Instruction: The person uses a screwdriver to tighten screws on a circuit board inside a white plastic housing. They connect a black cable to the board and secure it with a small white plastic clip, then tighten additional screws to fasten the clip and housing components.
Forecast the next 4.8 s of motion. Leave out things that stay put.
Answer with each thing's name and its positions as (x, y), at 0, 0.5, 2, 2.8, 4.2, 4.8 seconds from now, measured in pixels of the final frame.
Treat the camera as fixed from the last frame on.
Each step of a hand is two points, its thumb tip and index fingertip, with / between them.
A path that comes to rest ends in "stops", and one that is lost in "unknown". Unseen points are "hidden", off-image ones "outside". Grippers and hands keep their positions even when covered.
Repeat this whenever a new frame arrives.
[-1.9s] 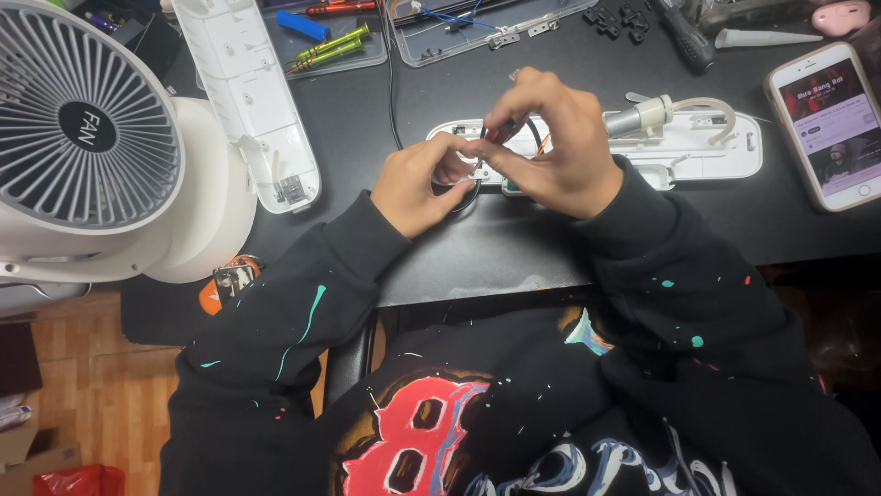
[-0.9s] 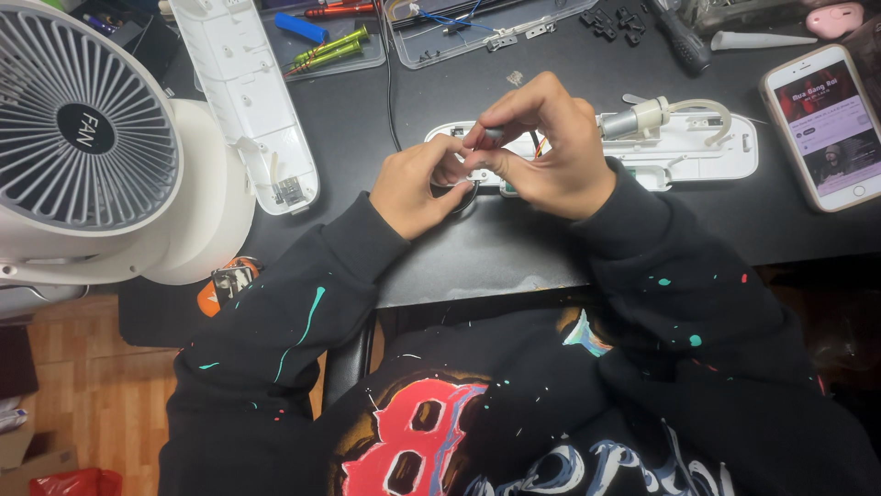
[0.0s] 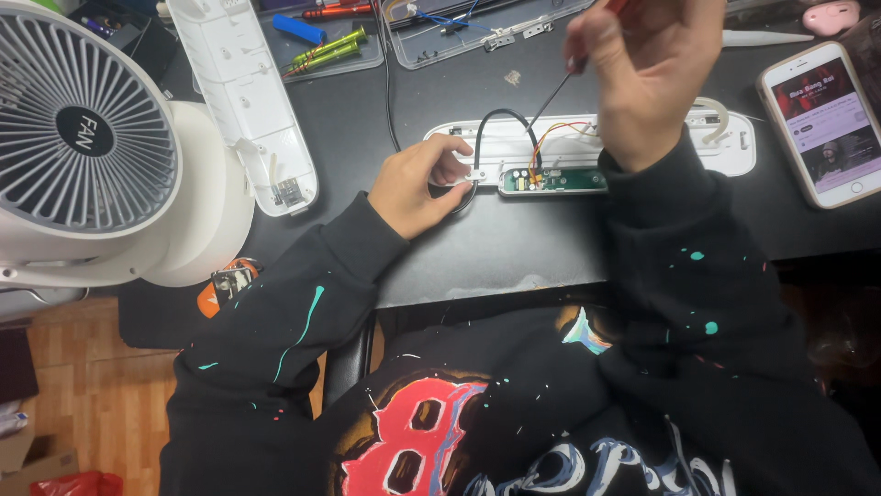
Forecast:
red-handled screwdriver: (578, 62) (527, 115) (537, 118) (572, 31) (615, 29) (613, 32)
white plastic housing with circuit board: (585, 152) (583, 152) (587, 167) (585, 158) (557, 147) (556, 147)
small white and metal clip: (498, 41) (498, 41) (498, 41) (498, 41) (493, 41) (487, 60)
left hand: (466, 184)/(466, 158) (454, 162)/(454, 150) (461, 173)/(463, 128) (466, 197)/(463, 133) (445, 153)/(448, 154) (445, 153)/(446, 153)
right hand: (596, 2)/outside (507, 106)/(499, 108) (522, 123)/(535, 124) (545, 28)/(553, 34) (513, 48)/(509, 45) (507, 65)/(502, 62)

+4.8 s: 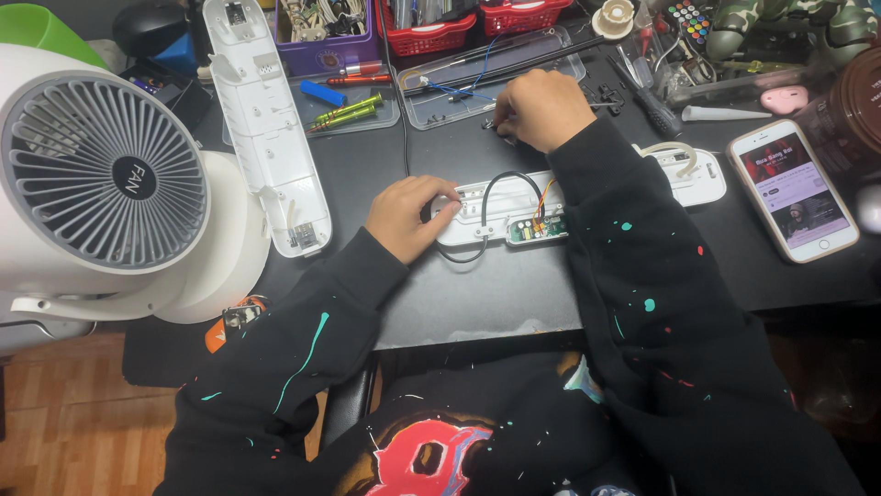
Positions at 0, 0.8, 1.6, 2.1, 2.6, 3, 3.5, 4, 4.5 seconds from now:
white plastic housing with circuit board: (553, 201) (554, 201) (554, 200) (554, 200) (557, 200) (558, 201) (558, 204) (580, 197) (582, 199)
small white and metal clip: (490, 124) (490, 128) (486, 125) (498, 116) (500, 120) (500, 106) (505, 102) hidden hidden
right hand: (508, 128)/(503, 125) (508, 122)/(503, 125) (505, 111)/(497, 114) (514, 106)/(513, 109) (520, 123)/(518, 122) (519, 111)/(519, 110) (522, 100)/(521, 97) (772, 115)/(782, 99) (830, 151)/(832, 146)

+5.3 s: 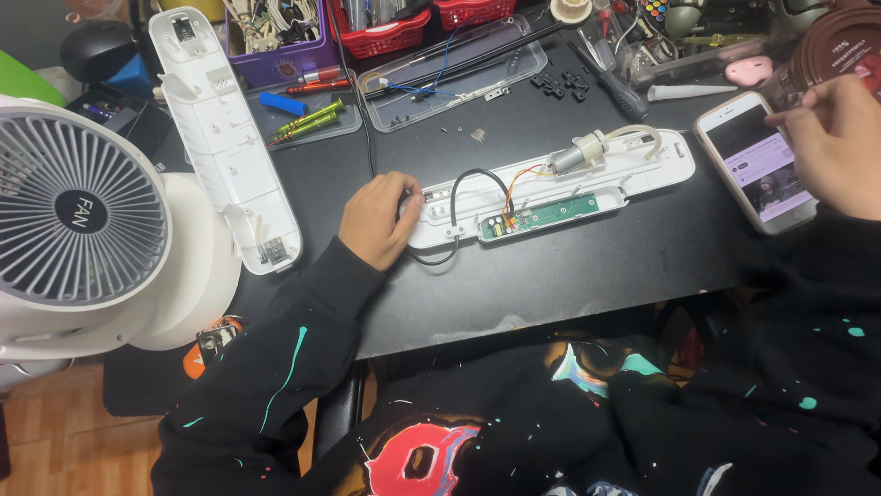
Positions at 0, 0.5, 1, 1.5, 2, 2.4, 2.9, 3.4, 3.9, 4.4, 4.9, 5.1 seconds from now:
right hand: (802, 113)/(805, 106) (795, 112)/(807, 105) (801, 111)/(801, 108) (792, 117)/(794, 118) (801, 123)/(802, 118) (797, 114)/(804, 116) (808, 114)/(822, 107) (808, 116)/(821, 111) (734, 120)/(749, 124) (484, 182)/(477, 181) (442, 179)/(437, 179) (445, 180)/(438, 180)

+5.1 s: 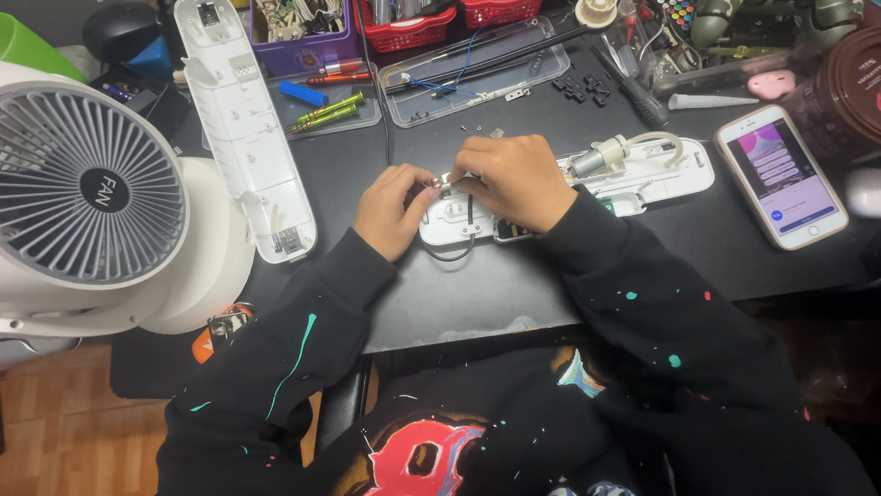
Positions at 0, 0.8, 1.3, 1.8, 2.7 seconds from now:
right hand: (465, 177)/(459, 177) (460, 182)/(455, 181) (467, 176)/(467, 174) (861, 150)/(833, 134) (839, 177)/(811, 156)

